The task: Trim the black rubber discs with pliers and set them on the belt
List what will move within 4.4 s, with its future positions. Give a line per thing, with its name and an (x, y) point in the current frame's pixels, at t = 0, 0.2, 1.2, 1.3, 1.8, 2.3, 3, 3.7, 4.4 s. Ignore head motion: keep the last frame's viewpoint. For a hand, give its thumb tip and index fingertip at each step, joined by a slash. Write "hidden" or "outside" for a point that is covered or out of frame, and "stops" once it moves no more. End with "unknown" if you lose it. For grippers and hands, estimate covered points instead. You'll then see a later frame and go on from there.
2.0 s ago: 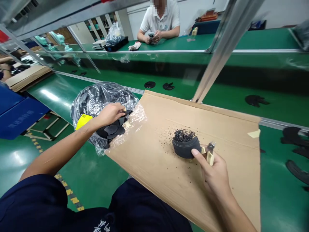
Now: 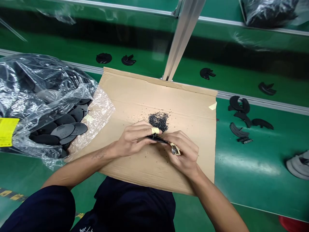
cream-handled cutting pliers: (175, 150) (175, 150) (166, 141) (166, 138) (172, 132) (180, 142) (165, 141) (175, 133) (172, 142)
curved black rubber piece: (160, 140) (160, 140) (156, 141) (155, 139) (154, 131) (159, 135) (159, 143) (158, 135) (156, 136)
black rubber disc: (155, 138) (155, 138) (153, 139) (151, 138) (149, 130) (155, 134) (155, 141) (154, 132) (153, 135)
left hand: (157, 140)/(165, 131) (158, 141)/(164, 134) (159, 144)/(161, 138) (159, 142)/(160, 137) (157, 134)/(158, 128) (153, 133)/(159, 130) (154, 140)/(162, 137) (152, 132)/(161, 124) (157, 143)/(161, 126)
right hand: (163, 142)/(160, 139) (162, 142)/(160, 140) (169, 133)/(166, 138) (173, 132)/(168, 136) (173, 132)/(168, 128) (169, 138)/(165, 135) (170, 135)/(164, 139) (173, 133)/(169, 130) (173, 139)/(164, 136)

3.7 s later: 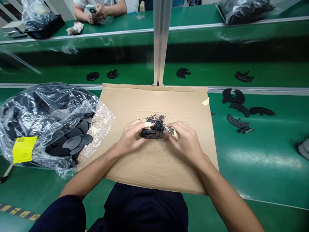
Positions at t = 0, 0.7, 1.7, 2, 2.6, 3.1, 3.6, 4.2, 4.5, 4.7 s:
cream-handled cutting pliers: (170, 131) (168, 140) hidden hidden (177, 127) (174, 129) (176, 131) (176, 130) (174, 131) (174, 132)
curved black rubber piece: (154, 135) (152, 136) (123, 76) stops
black rubber disc: (150, 133) (149, 135) (122, 74) stops
curved black rubber piece: (113, 75) (113, 75) (113, 75) (121, 84) (155, 124) (155, 133) (157, 135) (160, 136) (158, 139) (158, 138)
black rubber disc: hidden hidden hidden hidden hidden (86, 117) (94, 114) (150, 128) (153, 129) (153, 131)
left hand: (149, 133)/(155, 124) (152, 141)/(155, 126) (126, 65)/(126, 69) unknown
right hand: (169, 131)/(165, 129) (169, 137)/(160, 136) unknown

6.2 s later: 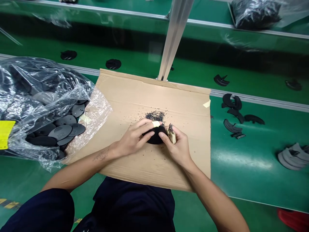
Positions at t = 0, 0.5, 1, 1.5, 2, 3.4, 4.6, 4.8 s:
cream-handled cutting pliers: (171, 133) (171, 139) (170, 144) (169, 144) (173, 144) (166, 145) (163, 136) (163, 133)
black rubber disc: (153, 133) (151, 133) (150, 136) (150, 134) (150, 134) (150, 135) (146, 136) (146, 137)
left hand: (154, 131)/(162, 122) (156, 135)/(159, 126) (153, 139)/(158, 129) (153, 137)/(158, 130) (155, 137)/(157, 130) (151, 139)/(156, 135) (155, 140)/(157, 136) (156, 139)/(158, 135)
right hand: (158, 131)/(164, 136) (160, 135)/(159, 134) (160, 138)/(156, 136) (160, 138)/(156, 137) (161, 138)/(160, 136) (161, 138)/(156, 137) (166, 131)/(161, 133) (167, 130)/(162, 127)

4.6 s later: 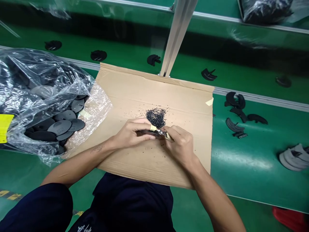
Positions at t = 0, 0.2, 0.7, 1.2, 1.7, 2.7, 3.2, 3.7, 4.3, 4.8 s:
cream-handled cutting pliers: (164, 134) (164, 131) (170, 130) (179, 131) (166, 134) (176, 127) (180, 122) (178, 127) (183, 127) (167, 136)
curved black rubber piece: (152, 134) (152, 135) (155, 125) (156, 132) (157, 136) (148, 108) (130, 53) (123, 56) (109, 53) (109, 53)
black rubber disc: (147, 133) (147, 134) (151, 123) (151, 129) (152, 133) (142, 111) (127, 55) (122, 53) (109, 51) (109, 51)
curved black rubber piece: (154, 60) (154, 60) (154, 60) (154, 60) (154, 60) (154, 60) (154, 60) (154, 60) (152, 74) (143, 145)
left hand: (156, 137)/(158, 133) (157, 136)/(159, 132) (151, 125)/(151, 120) (150, 126)/(158, 124) (152, 132)/(159, 129) (142, 107)/(146, 107) (128, 59)/(128, 51) (130, 54)/(135, 49) (145, 78)/(147, 77) (92, 124)/(93, 122)
right hand: (167, 129)/(162, 130) (168, 128)/(163, 124) (164, 128)/(162, 124) (172, 127)/(167, 124) (168, 129)/(160, 125) (168, 127)/(171, 119) (181, 122)/(177, 111) (189, 124)/(176, 118) (178, 125)/(173, 111) (151, 136)/(156, 135)

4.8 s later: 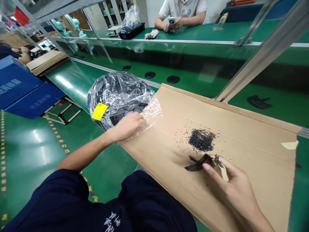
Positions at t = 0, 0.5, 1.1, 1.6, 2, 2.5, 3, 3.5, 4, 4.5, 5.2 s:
cream-handled cutting pliers: (220, 168) (234, 165) (235, 165) (227, 165) (228, 166) (230, 166) (233, 177) (232, 179) (228, 175) (228, 177) (243, 172)
curved black rubber piece: (199, 164) (207, 159) (212, 161) (209, 159) (209, 160) (209, 161) (214, 160) (213, 161) (210, 160) (211, 160) (206, 153)
black rubber disc: hidden (138, 116) (204, 147) (201, 149) (202, 150) (202, 152) (204, 155) (203, 156) (200, 155) (203, 155) (198, 149)
left hand: (144, 130)/(145, 128) (140, 115)/(140, 114) (207, 143)/(206, 139) (207, 145)/(206, 141) (207, 146)/(206, 141) (208, 149)/(206, 147) (213, 161)/(214, 153) (210, 162)/(218, 154) (211, 162)/(214, 155) (210, 159)/(216, 154) (209, 157)/(211, 149)
right hand: (201, 160)/(202, 162) (212, 156)/(214, 157) (217, 156)/(216, 159) (213, 155)/(211, 154) (212, 156)/(210, 154) (214, 157)/(212, 155) (217, 164)/(217, 161) (215, 165)/(216, 162) (213, 164)/(213, 160) (213, 165)/(213, 160) (225, 161)/(223, 154)

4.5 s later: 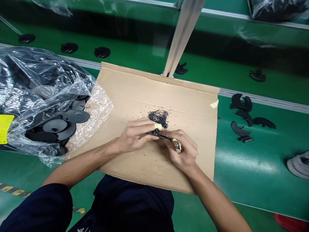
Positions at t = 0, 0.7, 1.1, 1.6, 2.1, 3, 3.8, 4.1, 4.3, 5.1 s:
cream-handled cutting pliers: (177, 146) (187, 137) (170, 137) (171, 139) (172, 131) (172, 134) (171, 137) (172, 136) (170, 134) (179, 132)
curved black rubber piece: (162, 137) (156, 132) (158, 135) (157, 136) (157, 128) (162, 137) (164, 139) (164, 138) (164, 139) (161, 134)
black rubber disc: (154, 134) (150, 130) (153, 133) (152, 134) (151, 127) (157, 133) (157, 136) (158, 135) (159, 137) (154, 130)
left hand: (160, 137)/(164, 130) (159, 134)/(161, 126) (161, 139)/(162, 132) (161, 139)/(162, 132) (159, 131)/(161, 124) (153, 130)/(165, 128) (156, 135)/(166, 132) (157, 135)/(165, 131) (157, 137)/(165, 134) (151, 128)/(161, 126)
right hand: (166, 139)/(164, 136) (174, 132)/(172, 126) (169, 134)/(164, 128) (169, 135)/(165, 130) (172, 132)/(167, 125) (175, 131)/(168, 128) (173, 131)/(167, 130) (176, 131)/(169, 132) (175, 130)/(170, 128) (175, 131)/(171, 126)

